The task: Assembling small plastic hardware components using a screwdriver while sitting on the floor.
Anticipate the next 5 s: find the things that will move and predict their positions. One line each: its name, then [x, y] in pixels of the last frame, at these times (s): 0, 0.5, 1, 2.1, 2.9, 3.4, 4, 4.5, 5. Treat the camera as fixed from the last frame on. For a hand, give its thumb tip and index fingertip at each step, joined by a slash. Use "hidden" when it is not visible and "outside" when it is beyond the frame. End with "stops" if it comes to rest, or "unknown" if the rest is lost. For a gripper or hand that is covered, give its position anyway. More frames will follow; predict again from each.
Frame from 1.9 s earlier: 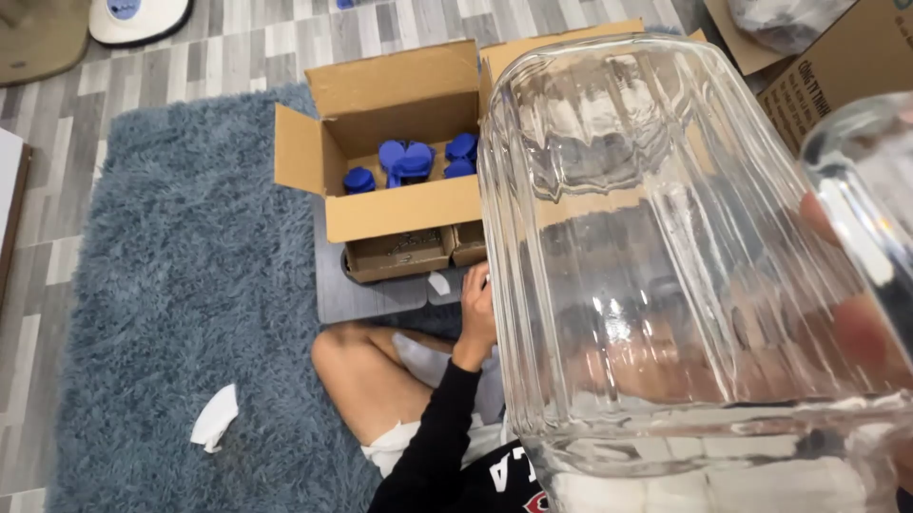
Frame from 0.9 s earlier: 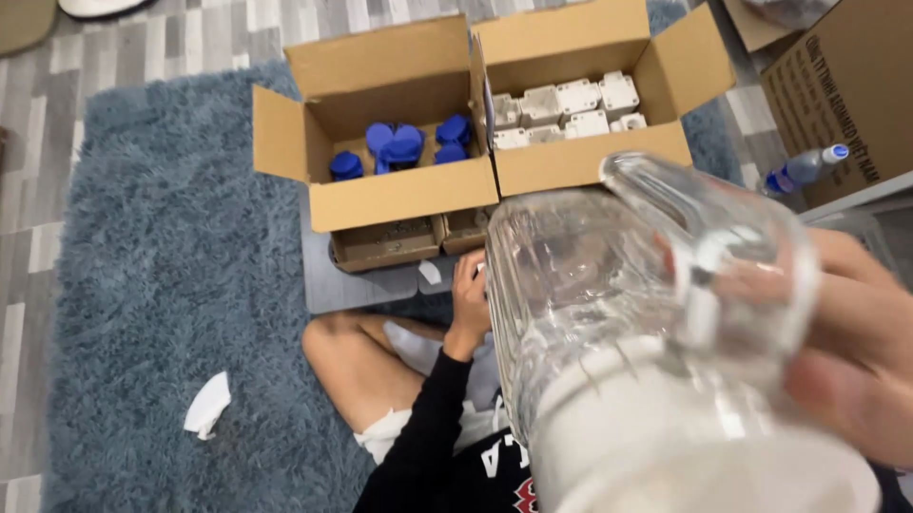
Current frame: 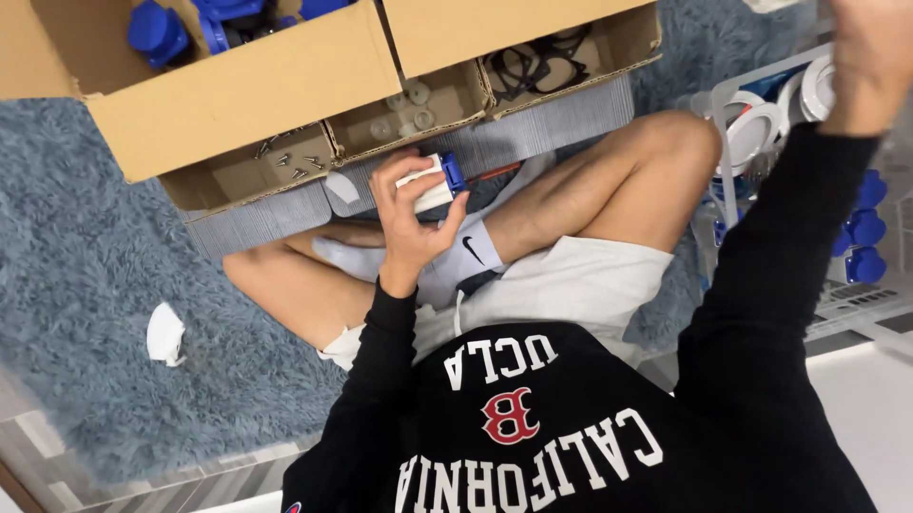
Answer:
orange-handled screwdriver: [495, 172] [495, 172] [495, 172] [493, 192] [594, 211] [578, 198] [574, 194] stops
left hand: [467, 191]/[444, 176] [471, 196]/[452, 179] [469, 205]/[455, 185] [472, 202]/[457, 176] [466, 203]/[451, 180] stops

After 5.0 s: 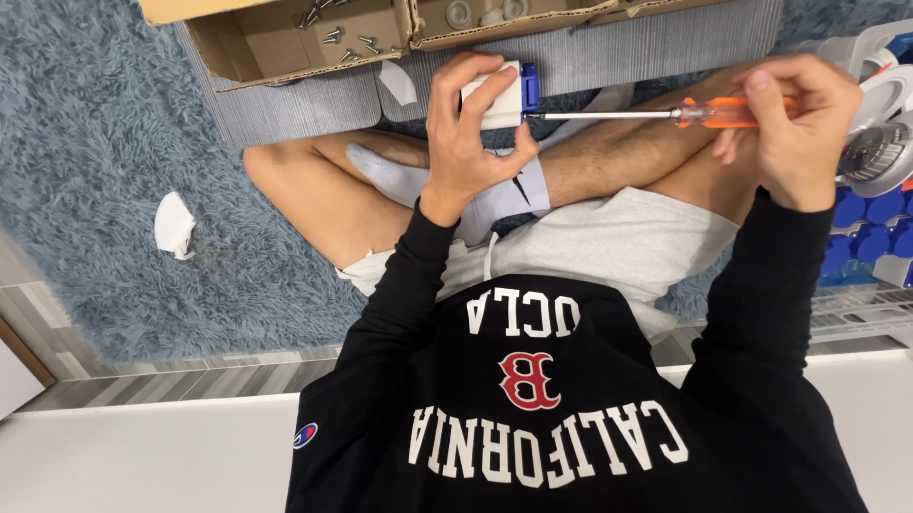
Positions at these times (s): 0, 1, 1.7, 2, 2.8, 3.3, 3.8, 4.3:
white socket with blue cap: [499, 94] [501, 92] [502, 94] [501, 93] [497, 90] [487, 105] [486, 95] [481, 101]
orange-handled screwdriver: [673, 114] [684, 102] [678, 111] [680, 106] [681, 116] [676, 124] [645, 132] [668, 121]
left hand: [526, 120]/[509, 70] [528, 117]/[512, 70] [524, 118]/[511, 70] [525, 118]/[510, 70] [518, 115]/[502, 68] [512, 119]/[491, 84] [506, 122]/[510, 120] [400, 84]/[398, 74]
right hand: [755, 76]/[745, 82] [735, 115]/[756, 78] [757, 69]/[737, 77] [736, 112]/[758, 75] [718, 107]/[734, 91] [707, 112]/[702, 105] [722, 136]/[717, 126] [765, 163]/[772, 135]

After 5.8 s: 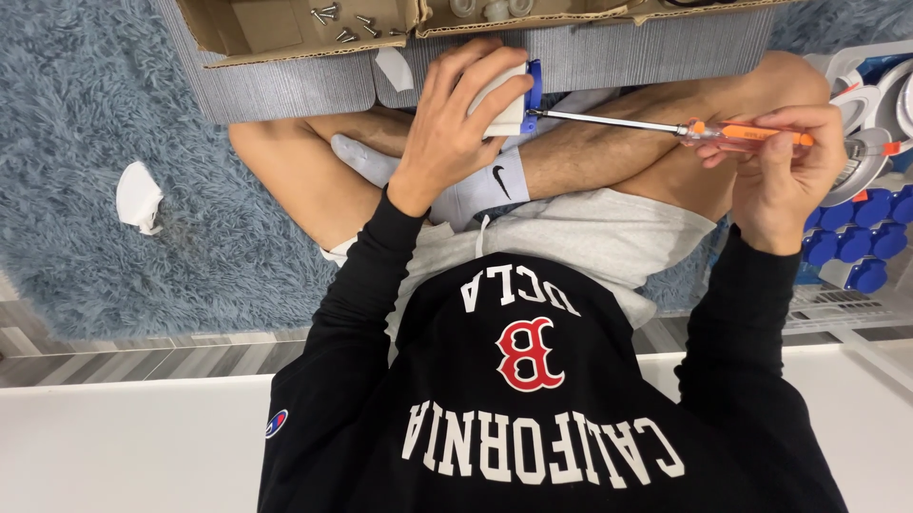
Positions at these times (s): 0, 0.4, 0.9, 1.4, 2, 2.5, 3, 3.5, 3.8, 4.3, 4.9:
orange-handled screwdriver: [676, 130] [675, 130] [669, 129] [664, 128] [652, 122] [649, 117] [651, 119] [655, 116] [654, 124] stops
left hand: [510, 108]/[529, 78] [524, 119]/[533, 76] [546, 128]/[536, 79] [544, 125]/[535, 79] [541, 121]/[536, 76] [540, 129]/[540, 76] [524, 122]/[541, 79] stops
right hand: [781, 135]/[779, 123] [778, 126]/[773, 121] [780, 113]/[757, 119] [734, 125]/[727, 123] [731, 107]/[709, 121] [728, 99]/[700, 104] [723, 109]/[706, 98] [707, 132]/[714, 105] [715, 124]/[717, 114] [728, 110]/[705, 118] [723, 118]/[712, 118]

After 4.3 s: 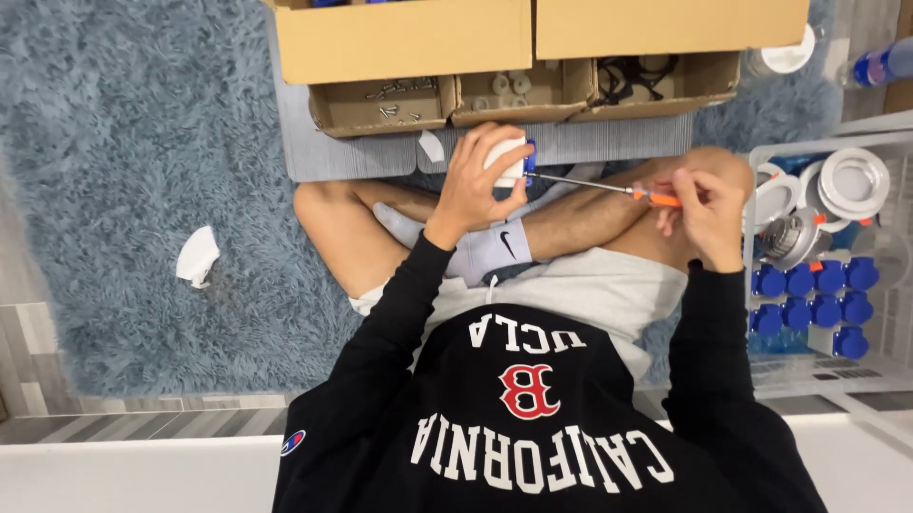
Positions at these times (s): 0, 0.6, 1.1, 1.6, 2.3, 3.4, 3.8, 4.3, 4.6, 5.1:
orange-handled screwdriver: [622, 190] [624, 189] [627, 189] [629, 190] [637, 189] [647, 180] [645, 182] [646, 185] [644, 190] [637, 196]
left hand: [522, 180]/[531, 148] [526, 178]/[531, 150] [523, 182]/[530, 151] [522, 183]/[531, 152] [529, 179]/[533, 154] [485, 159]/[472, 149] [529, 194]/[517, 141] [524, 191]/[519, 146] [513, 182]/[518, 154] [531, 189]/[515, 178]
right hand: [678, 176]/[662, 184] [676, 183]/[668, 184] [677, 200]/[669, 183] [678, 202]/[674, 182] [675, 208]/[689, 195] [693, 209]/[703, 191] [712, 189]/[712, 183] [715, 189]/[717, 184] [714, 193]/[717, 187] [703, 197]/[707, 190]

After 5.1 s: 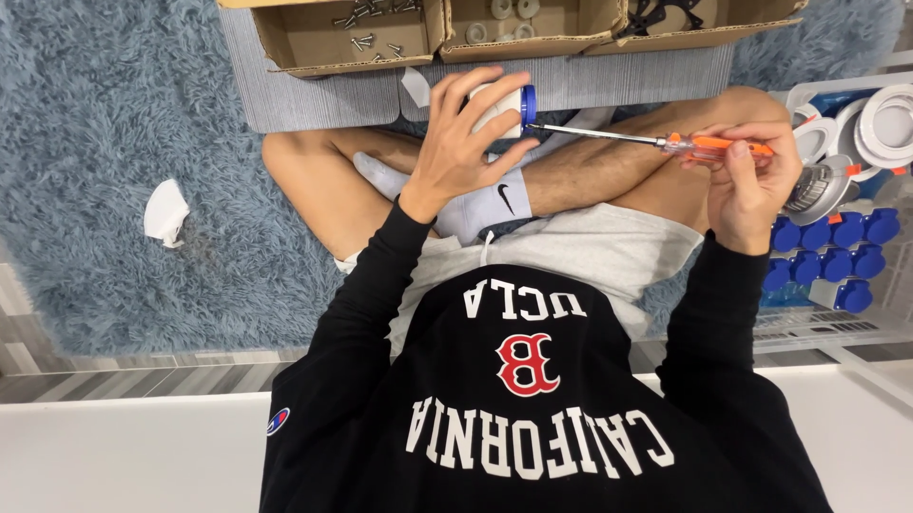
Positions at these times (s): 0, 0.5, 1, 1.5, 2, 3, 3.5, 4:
left hand: [535, 134]/[517, 122] [528, 135]/[531, 117] stops
right hand: [734, 144]/[740, 135] [731, 139]/[732, 134] [712, 139]/[707, 139] [711, 130]/[692, 126] [699, 148]/[701, 125] [697, 149]/[706, 130] [693, 151]/[704, 136] [700, 145]/[701, 137]

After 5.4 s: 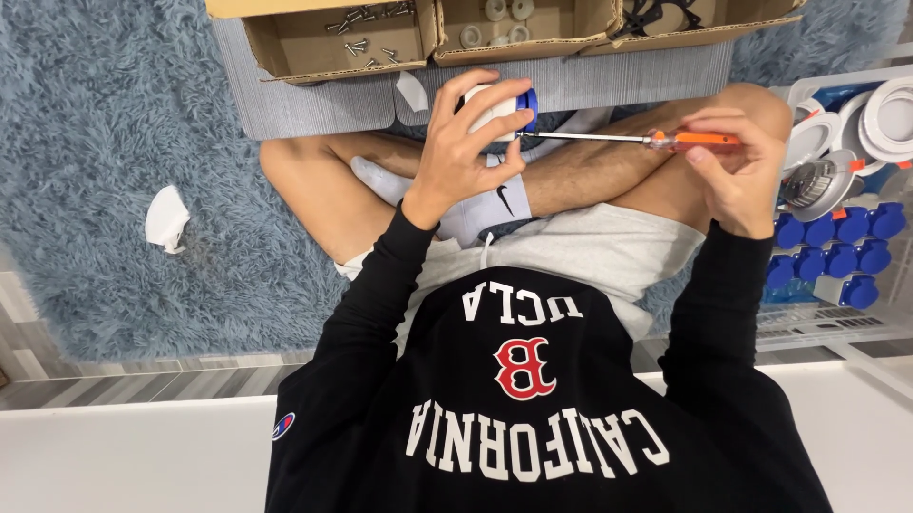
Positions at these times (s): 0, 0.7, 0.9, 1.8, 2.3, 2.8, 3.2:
orange-handled screwdriver: [641, 138] [648, 143] [650, 143] [656, 143] [667, 151] [675, 142] [672, 127]
left hand: [515, 140]/[531, 119] [518, 137]/[531, 118] [518, 137]/[530, 118] [518, 132]/[519, 136] [524, 130]/[527, 133] [415, 51]/[415, 36] [531, 150]/[513, 84]
right hand: [697, 155]/[696, 128] [695, 164]/[708, 145] [695, 167]/[709, 157] [693, 165]/[711, 157] [710, 178]/[734, 169] [725, 165]/[750, 153] [745, 146]/[758, 136]

